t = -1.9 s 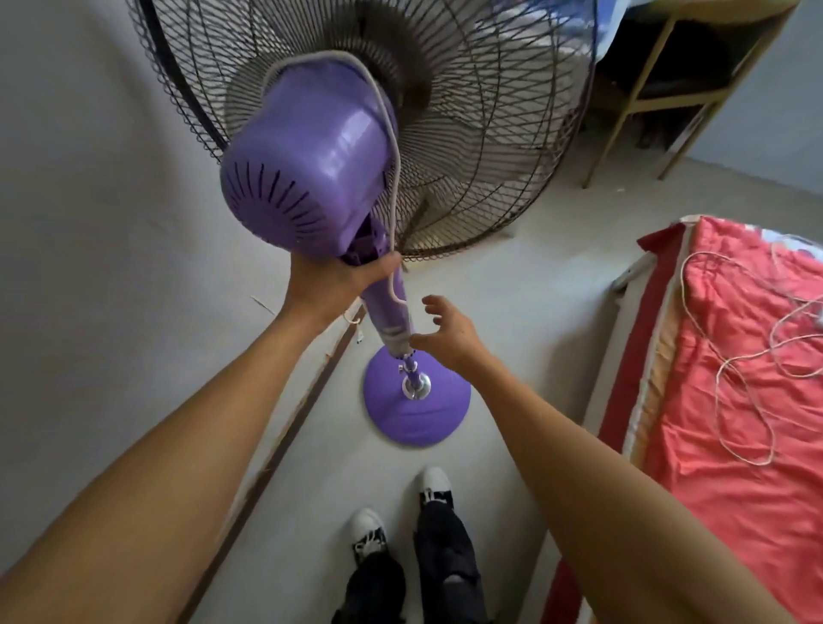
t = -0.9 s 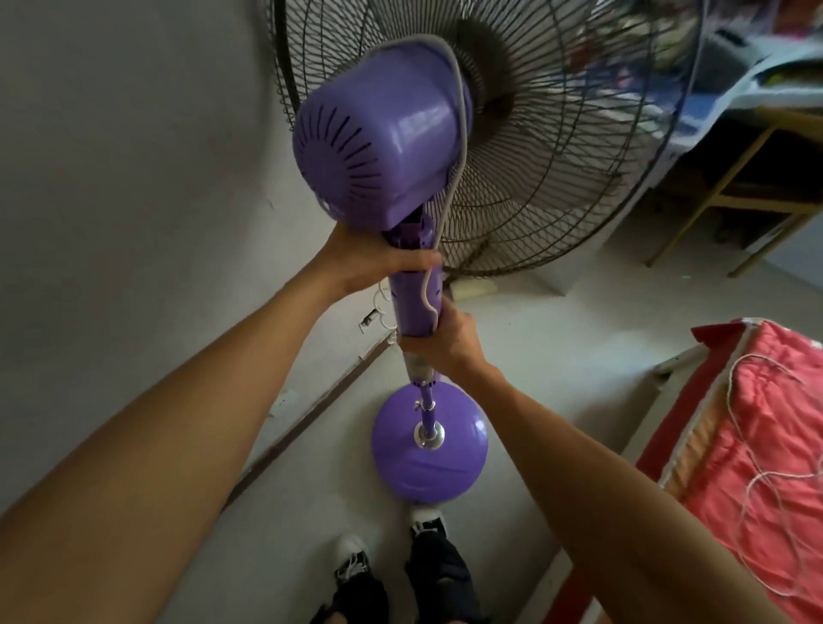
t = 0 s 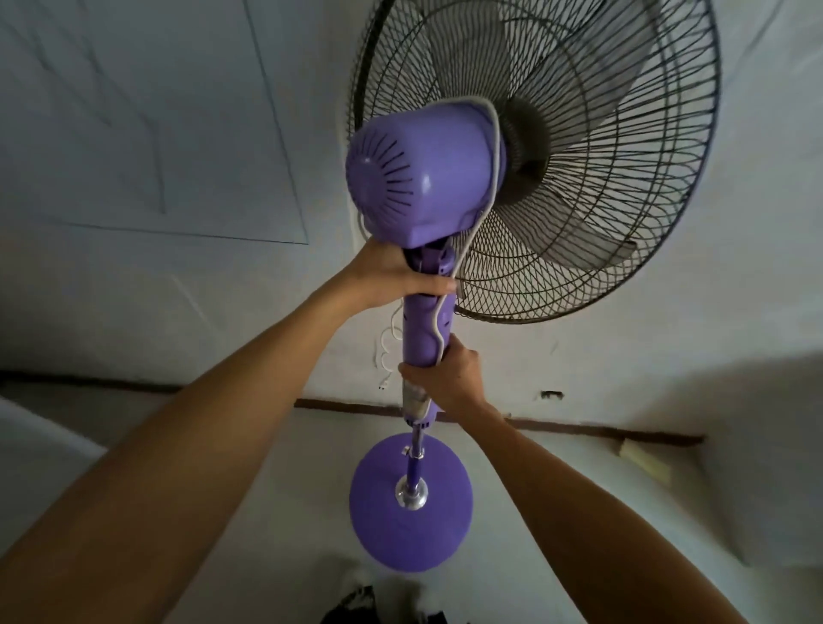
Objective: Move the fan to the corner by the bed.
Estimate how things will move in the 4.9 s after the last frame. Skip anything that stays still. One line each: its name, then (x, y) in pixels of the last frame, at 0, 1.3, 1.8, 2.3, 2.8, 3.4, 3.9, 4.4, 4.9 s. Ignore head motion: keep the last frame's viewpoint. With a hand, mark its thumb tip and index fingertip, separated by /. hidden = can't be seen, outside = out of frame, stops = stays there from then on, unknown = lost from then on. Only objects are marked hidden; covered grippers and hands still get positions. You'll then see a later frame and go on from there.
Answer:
purple pedestal fan: (430, 252) outside hidden hidden hidden hidden hidden hidden hidden
white fan power cord: (489, 206) outside hidden hidden hidden hidden hidden hidden hidden
left hand: (459, 284)/(446, 240) outside unknown
right hand: (400, 364)/(429, 344) outside outside unknown

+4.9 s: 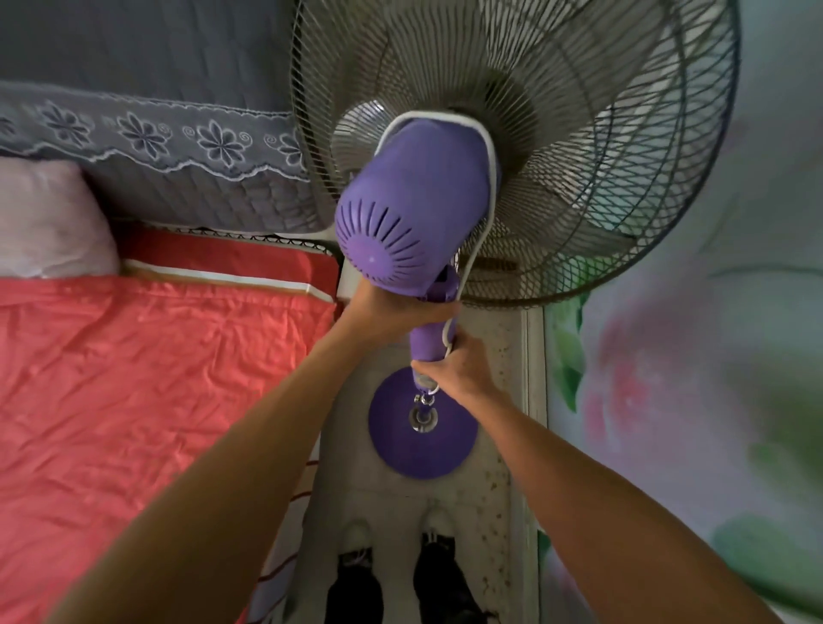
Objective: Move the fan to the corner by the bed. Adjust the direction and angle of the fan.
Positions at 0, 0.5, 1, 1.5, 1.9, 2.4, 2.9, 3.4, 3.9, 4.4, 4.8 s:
purple pedestal fan: (435, 277) (442, 286) (459, 273) (440, 287) (413, 302) (416, 291) (408, 297) (401, 300) (385, 309) (390, 309) (384, 313)
white fan power cord: (490, 212) (504, 226) (518, 235) (510, 199) (376, 164) (312, 370) (310, 381) (283, 409) (270, 396) (255, 403) (250, 410)
left hand: (450, 304)/(431, 270) (449, 315)/(440, 282) (432, 210)/(434, 163) (397, 226)/(414, 198) (341, 282)/(363, 224) (361, 333)/(382, 203) (356, 353)/(370, 213) (228, 290)/(249, 212) (62, 278)/outside (49, 231)/outside (54, 250)/outside
right hand: (413, 365)/(433, 345) (425, 364)/(447, 339) (413, 322)/(465, 305) (406, 333)/(453, 296) (391, 355)/(398, 299) (398, 331)/(418, 283) (388, 343)/(395, 287) (470, 287)/(458, 245) (391, 284)/(397, 221) (367, 312)/(400, 236) (366, 326)/(405, 250)

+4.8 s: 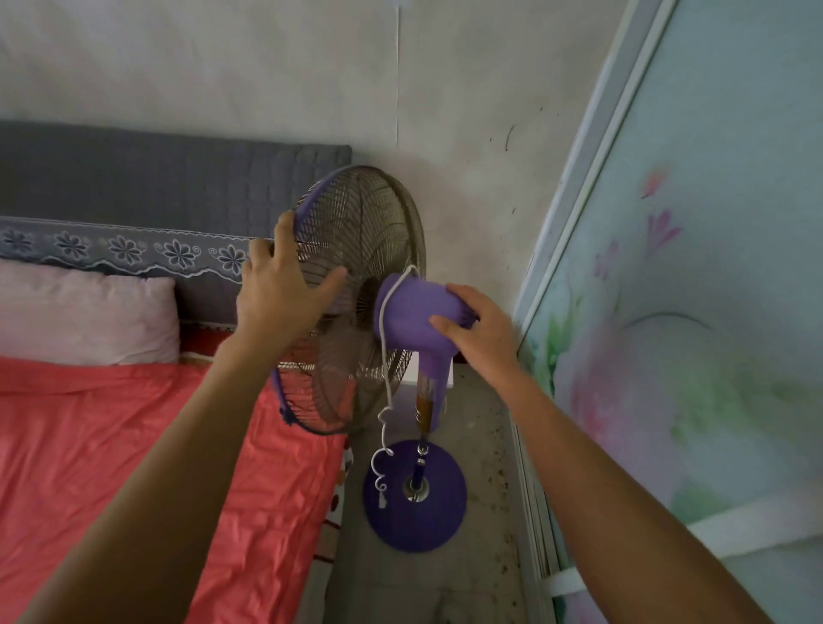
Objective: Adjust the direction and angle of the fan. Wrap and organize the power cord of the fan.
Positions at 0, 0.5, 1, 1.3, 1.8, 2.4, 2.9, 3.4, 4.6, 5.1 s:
white fan power cord: (385, 354) (395, 357) (388, 347) (391, 344) (399, 349) (479, 351) (460, 420) (464, 458) (457, 458) (464, 475)
left hand: (346, 270)/(289, 216) (358, 277)/(292, 227) (348, 257)/(287, 214) (401, 254)/(402, 250) (416, 270)/(413, 266) (472, 337)/(474, 346) (444, 412)/(445, 414) (444, 431)/(451, 428) (467, 455)/(471, 461) (486, 479)/(463, 488)
right hand: (434, 317)/(448, 286) (445, 310)/(448, 282) (452, 289)/(449, 271) (479, 276)/(465, 271) (522, 323)/(507, 314) (488, 399)/(482, 399) (493, 467)/(500, 454) (487, 464)/(475, 493) (490, 556)/(496, 556) (501, 457)/(506, 461)

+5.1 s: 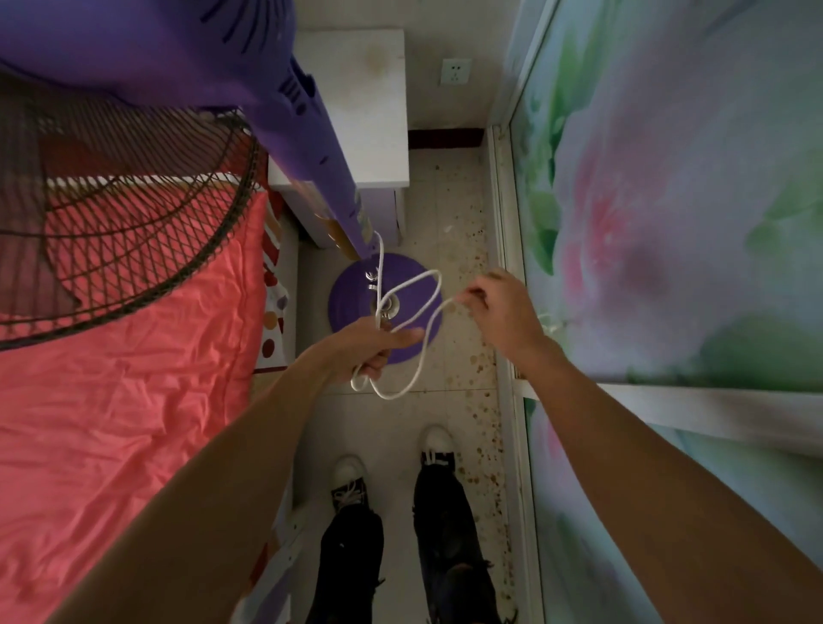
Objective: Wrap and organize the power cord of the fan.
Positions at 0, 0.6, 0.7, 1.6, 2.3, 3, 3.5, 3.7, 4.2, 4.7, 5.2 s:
white fan power cord: (396, 328) (364, 283) (357, 282) (371, 294) (363, 299) (371, 300) (361, 307) (366, 305) (364, 304) (368, 294) (380, 295)
left hand: (423, 337)/(395, 345) (370, 292)/(381, 313) (364, 289)/(370, 309) (382, 287)/(399, 301) (378, 286)/(383, 304) (379, 324)/(381, 336) (373, 309)/(386, 314) (386, 313)/(389, 318) (376, 293)/(392, 316) (380, 298)/(379, 325) (387, 285)/(404, 307)
right hand: (454, 295)/(463, 298) (433, 299)/(426, 293) (431, 328)/(423, 329) (402, 358)/(403, 368) (432, 405)/(430, 401) (409, 274)/(424, 255) (398, 326)/(402, 346) (424, 278)/(430, 307) (437, 282)/(437, 311) (402, 242)/(416, 244) (382, 334)/(382, 344)

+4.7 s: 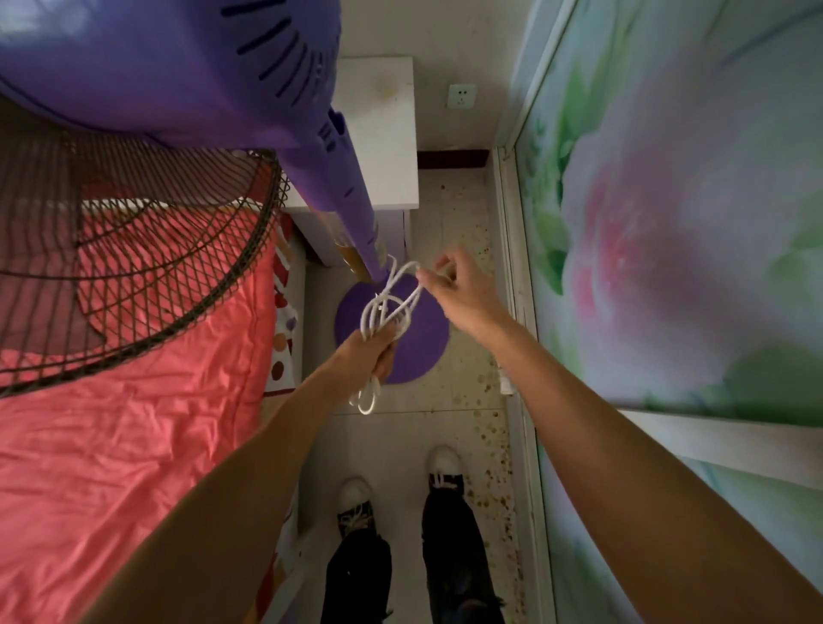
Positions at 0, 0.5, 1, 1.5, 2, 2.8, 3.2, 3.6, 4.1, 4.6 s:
white fan power cord: (385, 322) (397, 324) (426, 326) (441, 351) (442, 279) (433, 298) (439, 308) (437, 303) (442, 321) (435, 325)
left hand: (396, 325)/(395, 353) (404, 313)/(419, 334) (441, 329)/(398, 293) (428, 343)/(422, 336) (436, 277)/(431, 283) (412, 310)/(413, 307) (411, 318)/(411, 319) (427, 310)/(418, 314) (420, 321)/(420, 323) (409, 319)/(411, 320)
right hand: (420, 270)/(433, 272) (401, 365)/(400, 374) (441, 370)/(447, 380) (459, 353)/(474, 354) (439, 346)/(444, 358) (427, 329)/(429, 337) (444, 349)/(446, 359) (469, 312)/(467, 318) (457, 284)/(453, 290) (440, 311)/(437, 317)

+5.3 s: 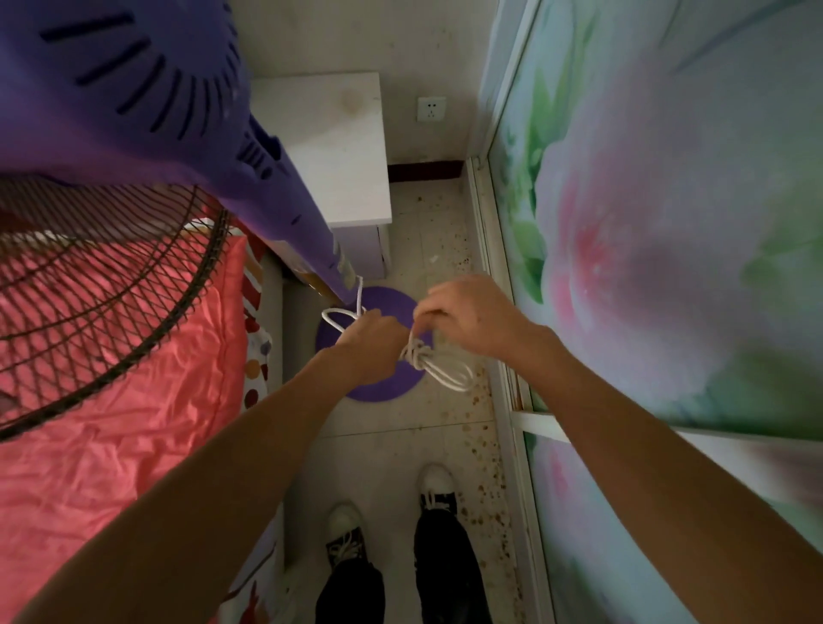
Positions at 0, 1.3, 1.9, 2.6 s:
white fan power cord: (414, 351) (407, 365) (396, 357) (366, 331)
left hand: (390, 344)/(390, 349) (376, 351)/(388, 344) (360, 351)/(335, 352) (365, 338)/(364, 326)
right hand: (414, 320)/(411, 330) (421, 387)/(440, 391) (430, 391)/(435, 377) (390, 360)/(373, 336)

